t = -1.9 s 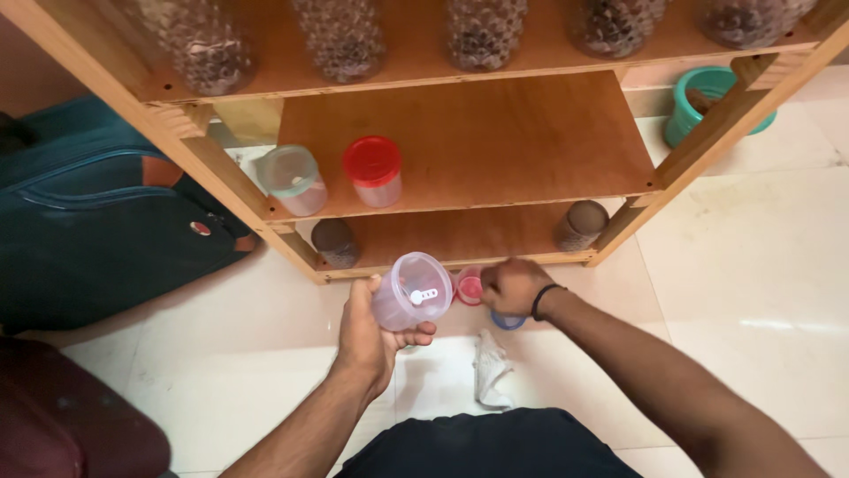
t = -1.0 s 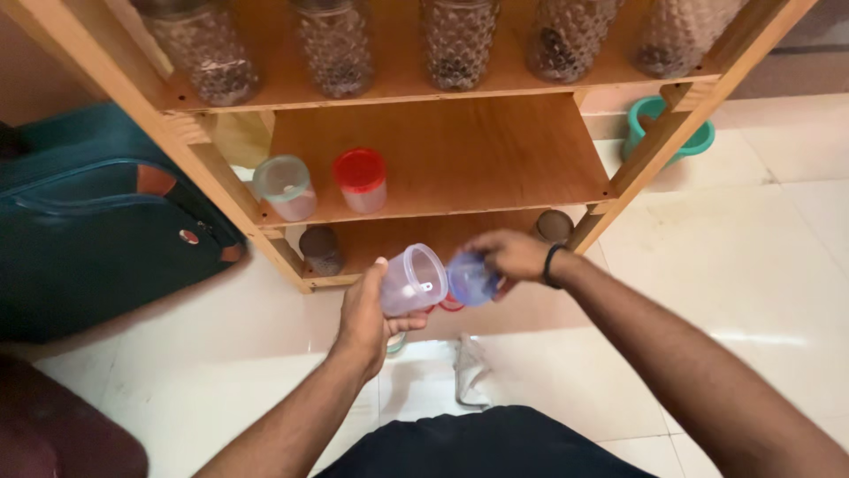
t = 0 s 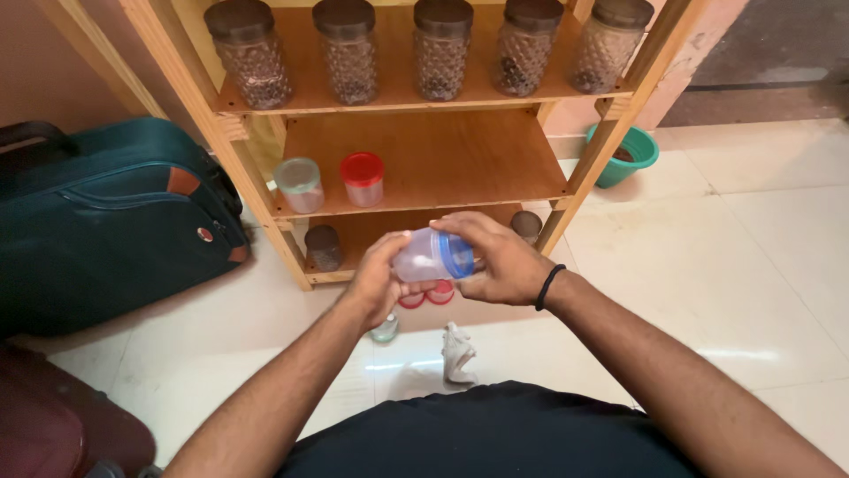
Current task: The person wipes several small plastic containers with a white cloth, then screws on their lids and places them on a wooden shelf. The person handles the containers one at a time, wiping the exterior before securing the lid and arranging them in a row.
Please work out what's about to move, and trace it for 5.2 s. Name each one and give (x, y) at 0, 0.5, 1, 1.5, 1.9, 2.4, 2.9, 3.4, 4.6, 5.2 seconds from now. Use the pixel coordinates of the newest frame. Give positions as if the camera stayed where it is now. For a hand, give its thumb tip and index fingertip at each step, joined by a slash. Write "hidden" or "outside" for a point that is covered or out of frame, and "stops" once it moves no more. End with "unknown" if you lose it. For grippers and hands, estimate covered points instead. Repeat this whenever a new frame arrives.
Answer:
clear plastic container with white scoop: (419, 255) (430, 249) (423, 252) (417, 263) (422, 258) (427, 249) (436, 243) (433, 246) stops
blue plastic lid: (456, 255) (465, 250) (461, 255) (454, 270) (462, 259) (465, 244) (473, 239) (474, 244) (469, 244) (467, 248)
right hand: (458, 286)/(435, 221) (453, 269)/(449, 220) (449, 283)/(442, 226) (460, 297)/(431, 272) (455, 294)/(437, 245) (452, 275)/(449, 219) (455, 271)/(454, 217) (459, 275)/(453, 221) stops

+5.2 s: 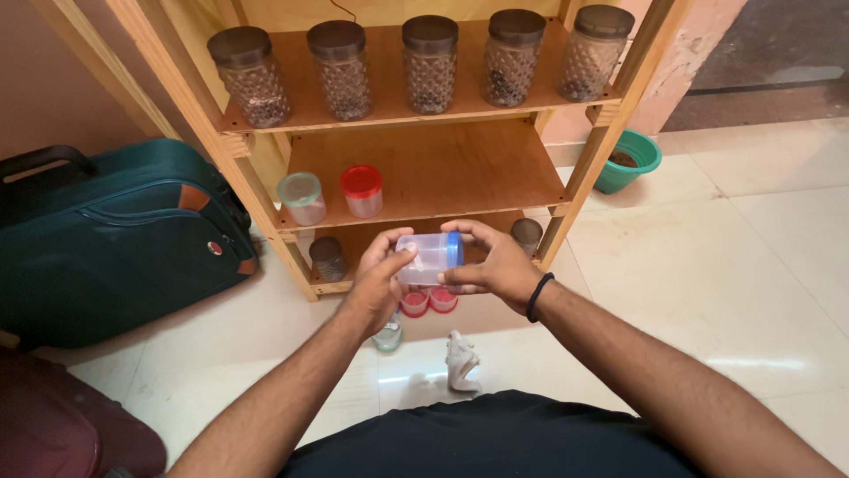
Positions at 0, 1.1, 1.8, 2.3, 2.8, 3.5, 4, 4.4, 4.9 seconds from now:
clear plastic container with white scoop: (422, 259) (414, 267) (413, 261) (407, 271) (408, 269) (419, 261) (427, 276) (445, 212) (437, 189)
blue plastic lid: (454, 254) (447, 270) (441, 261) (438, 274) (439, 272) (442, 258) (452, 261) (452, 188) (439, 172)
left hand: (407, 246)/(411, 232) (404, 245)/(412, 240) (403, 242)/(407, 234) (401, 234)/(427, 248) (391, 235)/(425, 249) (401, 235)/(417, 244) (411, 249)/(429, 267) (432, 210)/(434, 199) (426, 210)/(421, 173)
right hand: (444, 281)/(439, 232) (442, 300)/(426, 250) (431, 291)/(426, 231) (437, 308)/(414, 268) (432, 303)/(420, 240) (436, 294)/(435, 220) (447, 292)/(448, 229) (453, 209)/(465, 179) (442, 195)/(454, 159)

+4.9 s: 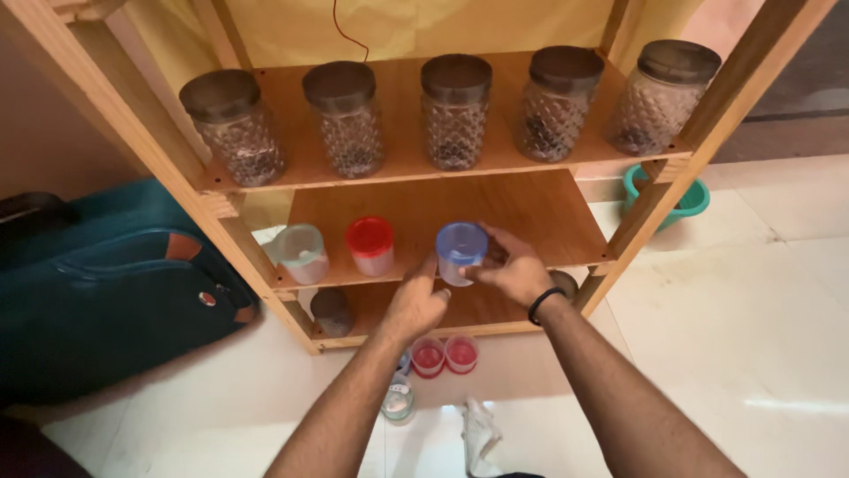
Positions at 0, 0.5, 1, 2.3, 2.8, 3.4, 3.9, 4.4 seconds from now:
empty clear plastic container: (462, 352) (462, 352) (462, 352) (462, 352) (462, 352) (462, 352) (458, 383) (462, 409)
left hand: (446, 290)/(441, 245) (444, 297)/(426, 249) (442, 300)/(429, 253) (411, 294)/(418, 277) (413, 367)/(441, 357) (416, 380)/(419, 370) (426, 387)/(416, 353) (437, 413)/(447, 366)
right hand: (466, 272)/(479, 226) (471, 271)/(483, 241) (482, 273)/(482, 252) (504, 310)/(494, 305) (505, 366)/(491, 362) (494, 388)/(469, 377) (473, 378)/(468, 368) (478, 410)/(468, 393)

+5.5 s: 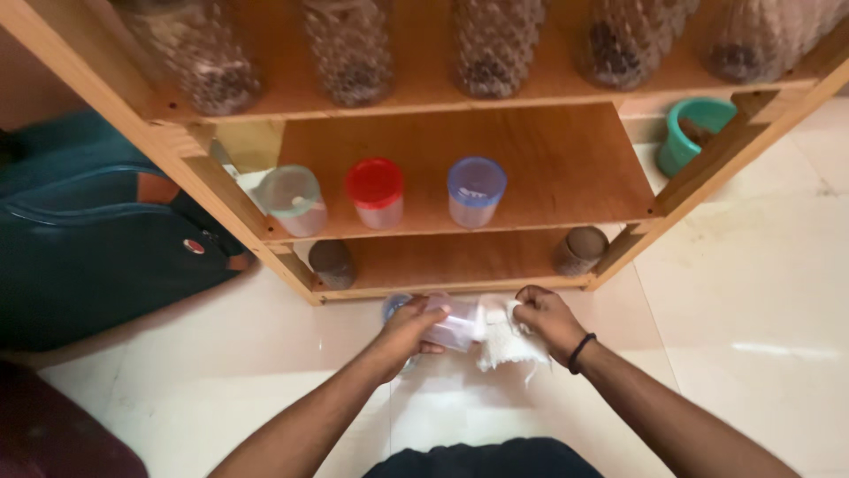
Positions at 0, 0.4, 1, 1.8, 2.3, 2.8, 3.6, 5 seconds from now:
empty clear plastic container: (452, 323) (432, 310) (437, 301) (445, 304) (441, 310) (437, 300) (432, 299) (409, 287)
white cloth: (509, 340) (473, 305) (470, 291) (452, 326) (470, 307) (467, 294) (455, 327) (479, 409)
left hand: (441, 312)/(445, 303) (423, 277)/(441, 282) (428, 270)/(453, 278) (449, 287)/(452, 276) (444, 276)/(451, 276) (437, 261)/(452, 268) (441, 283)/(439, 274) (391, 259)/(412, 269)
right hand: (513, 314)/(513, 310) (463, 359)/(435, 322) (464, 335)/(445, 314) (445, 349)/(436, 331) (447, 354)/(435, 335) (465, 336)/(449, 322) (455, 338)/(441, 321) (485, 306)/(472, 286)

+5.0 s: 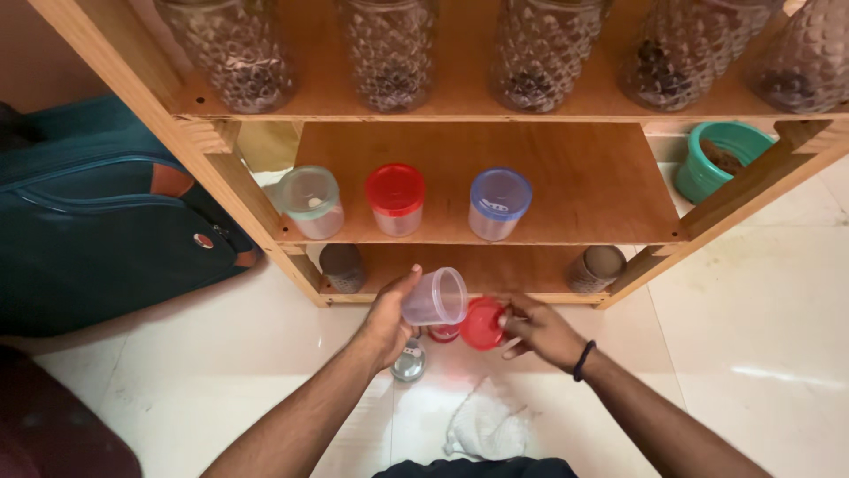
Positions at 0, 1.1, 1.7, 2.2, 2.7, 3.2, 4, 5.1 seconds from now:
empty clear plastic container: (435, 297) (494, 285) (513, 379) (491, 400) (484, 431) (481, 422) (486, 412) (494, 406)
red plastic lid: (483, 323) (541, 304) (595, 432) outside outside outside outside outside
left hand: (415, 267)/(434, 278) (478, 234)/(485, 229) (480, 337)/(496, 314) (478, 352)/(496, 369) (468, 375)/(501, 386) (452, 365)/(480, 355) (475, 370)/(494, 364) (476, 367)/(496, 355)
right hand: (505, 321)/(492, 299) (529, 323)/(522, 253) outside/(579, 362) outside/(565, 464) outside outside/(548, 448) outside outside/(580, 437)

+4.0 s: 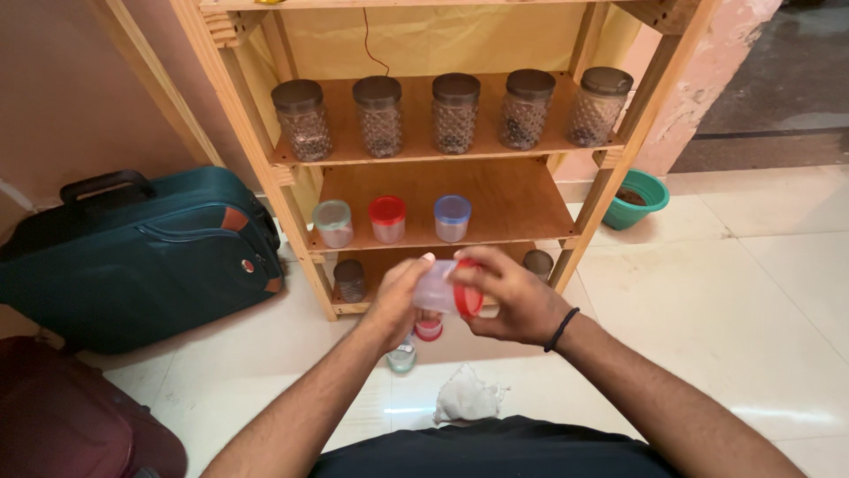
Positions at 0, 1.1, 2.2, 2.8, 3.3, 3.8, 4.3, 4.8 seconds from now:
left hand: (426, 257)/(439, 266) (426, 253)/(439, 260) (423, 256)/(433, 257) (426, 264)/(428, 251) (424, 255)/(437, 264) (426, 253)/(447, 269) (420, 252)/(443, 265) (423, 254)/(435, 256)

